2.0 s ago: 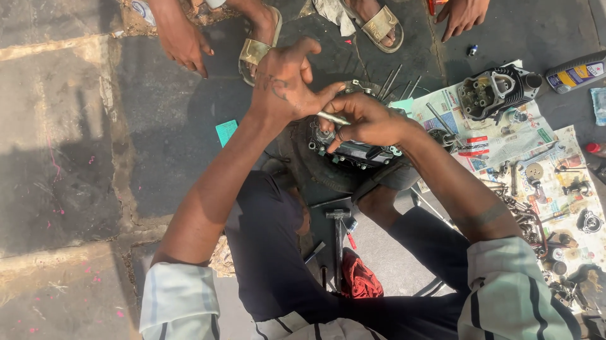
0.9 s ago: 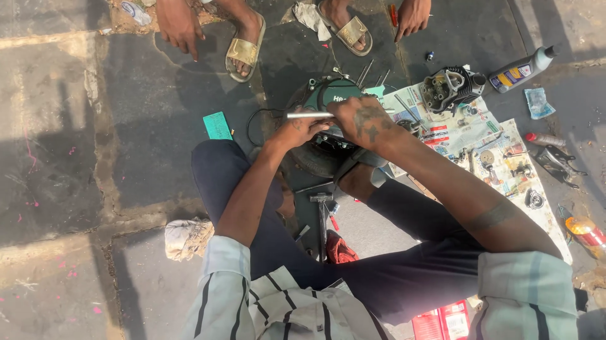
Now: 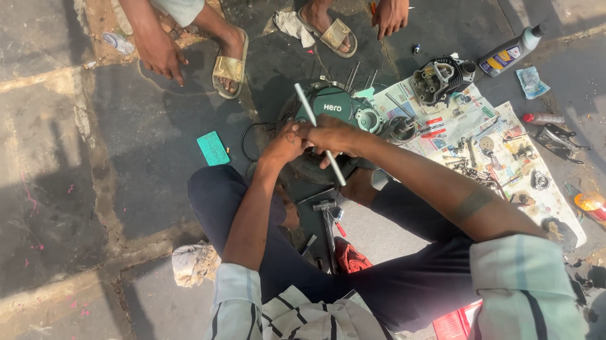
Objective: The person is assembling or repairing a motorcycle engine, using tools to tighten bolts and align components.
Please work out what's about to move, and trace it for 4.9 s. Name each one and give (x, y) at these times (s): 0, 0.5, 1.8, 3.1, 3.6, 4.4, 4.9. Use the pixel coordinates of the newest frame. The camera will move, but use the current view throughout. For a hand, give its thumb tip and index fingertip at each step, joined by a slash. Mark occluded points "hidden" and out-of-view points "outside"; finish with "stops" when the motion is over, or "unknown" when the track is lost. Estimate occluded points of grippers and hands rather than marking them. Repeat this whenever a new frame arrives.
silver T-handle socket wrench: (319, 134) (330, 129) (316, 129) (339, 142) (329, 148) (319, 139) (324, 141)
left hand: (308, 140)/(310, 134) (325, 137)/(324, 135) (278, 110)/(283, 121) (295, 98)/(301, 103) (357, 158)/(325, 136) (350, 167)/(335, 170) (334, 175)/(328, 162)
right hand: (312, 150)/(309, 142) (348, 128)/(344, 105) (308, 152)/(323, 131) (329, 144)/(319, 129) (341, 138)/(329, 124) (332, 136)/(326, 124) (319, 129)/(325, 117)

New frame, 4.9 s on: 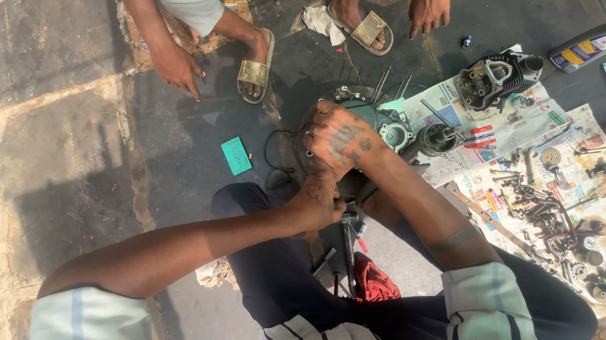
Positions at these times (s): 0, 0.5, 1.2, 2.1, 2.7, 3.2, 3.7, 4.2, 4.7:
silver T-handle socket wrench: (329, 165) (339, 158) (357, 173) (350, 168) (350, 170) (346, 161) (348, 174) (341, 161) (348, 163)
left hand: (340, 198)/(334, 185) (315, 166)/(316, 158) (348, 169)/(352, 166) (354, 186)/(349, 162) (347, 173)/(348, 163) (348, 175)/(350, 170) (347, 174)/(346, 173) (355, 194)/(333, 165) (342, 198)/(337, 165)
right hand: (321, 155)/(327, 143) (328, 166)/(332, 153) (359, 177)/(361, 178) (379, 138)/(415, 115) (381, 179)/(362, 157) (353, 191)/(344, 179) (347, 180)/(356, 165) (342, 167)/(346, 155) (351, 191)/(359, 150)

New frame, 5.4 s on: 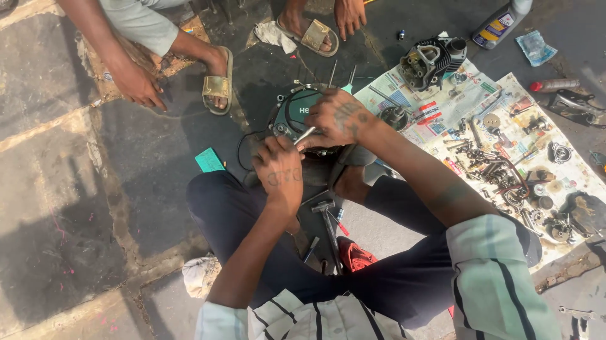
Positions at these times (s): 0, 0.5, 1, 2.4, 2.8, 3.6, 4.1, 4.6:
silver T-handle socket wrench: (305, 135) (315, 134) (313, 134) (328, 154) (325, 149) (337, 181) (332, 154) (327, 153)
left hand: (294, 150)/(286, 143) (292, 139)/(288, 139) (298, 128)/(293, 127) (331, 156)/(333, 154) (334, 158)/(333, 155) (321, 184)/(320, 168) (297, 131)/(297, 138) (297, 124)/(293, 131)
right hand: (307, 156)/(320, 128) (306, 147)/(325, 132) (294, 139)/(317, 137) (334, 152)/(342, 141) (331, 151)/(346, 149) (341, 192)/(338, 162) (315, 161)/(335, 137) (344, 169)/(329, 168)

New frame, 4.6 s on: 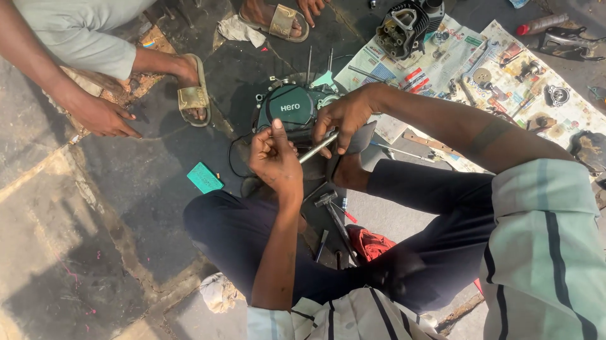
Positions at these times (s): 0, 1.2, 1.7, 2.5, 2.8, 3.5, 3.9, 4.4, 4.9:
silver T-handle socket wrench: (322, 145) (320, 120) (362, 113) (378, 132) (359, 117) (366, 123) (362, 130) (348, 105) (361, 103)
left hand: (285, 124)/(282, 132) (311, 55)/(306, 67) (340, 115)/(361, 112) (362, 132)/(364, 123) (352, 127)/(353, 128) (368, 131)/(371, 118) (357, 119)/(354, 103) (349, 62)/(325, 58) (401, 45)/(384, 32)
right hand: (343, 157)/(328, 159) (334, 147)/(328, 139) (363, 127)/(365, 121) (372, 125)/(365, 123) (344, 118)/(352, 110) (367, 134)/(379, 114) (363, 144)/(357, 129) (357, 129)/(345, 130) (351, 111)/(357, 86)

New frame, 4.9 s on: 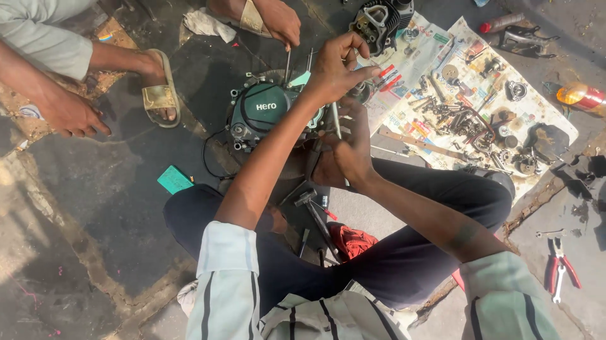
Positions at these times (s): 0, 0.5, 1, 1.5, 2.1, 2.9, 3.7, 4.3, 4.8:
silver T-handle socket wrench: (338, 130) (324, 149) (334, 146) (335, 143) (351, 142) (377, 159) (362, 154) (357, 116) (376, 138)
left hand: (378, 76)/(362, 61) (296, 84)/(299, 78) (375, 169)/(335, 144) (344, 173)/(330, 148) (342, 174)/(343, 142) (350, 159)/(363, 148) (358, 149)/(358, 141) (367, 153)/(363, 135) (378, 149)/(372, 132)
right hand: (329, 139)/(335, 114) (331, 158)/(311, 132) (345, 145)/(337, 129) (352, 141)/(338, 128) (353, 152)/(350, 131) (378, 158)/(379, 153) (369, 147)/(373, 148) (345, 134)/(335, 121) (377, 113)/(361, 99)

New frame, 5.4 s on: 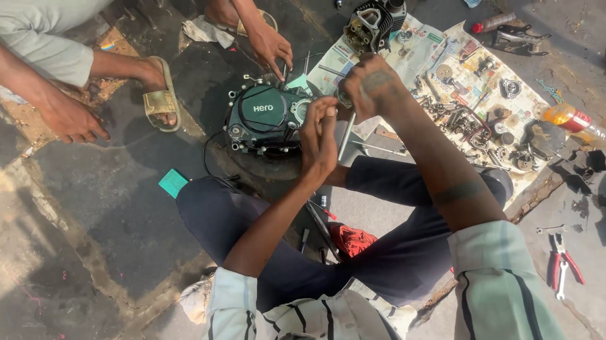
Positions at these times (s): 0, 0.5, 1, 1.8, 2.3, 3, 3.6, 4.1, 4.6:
silver T-handle socket wrench: (351, 121) (355, 107) (364, 116) (374, 118) (358, 107) (366, 103) (354, 107) (346, 83) (361, 89)
left hand: (339, 114)/(332, 100) (343, 128)/(343, 122) (345, 135)/(349, 122) (349, 122)/(354, 112) (342, 122)/(345, 82) (349, 119)/(358, 100) (373, 144)/(350, 76) (333, 78)/(333, 77) (369, 66)/(341, 72)
right hand: (354, 104)/(366, 98) (353, 117)/(368, 89) (367, 118)/(373, 103) (374, 121)/(388, 112) (364, 116)/(364, 108) (361, 103)/(364, 97) (346, 104)/(366, 88) (345, 79)/(359, 74) (369, 117)/(357, 111)

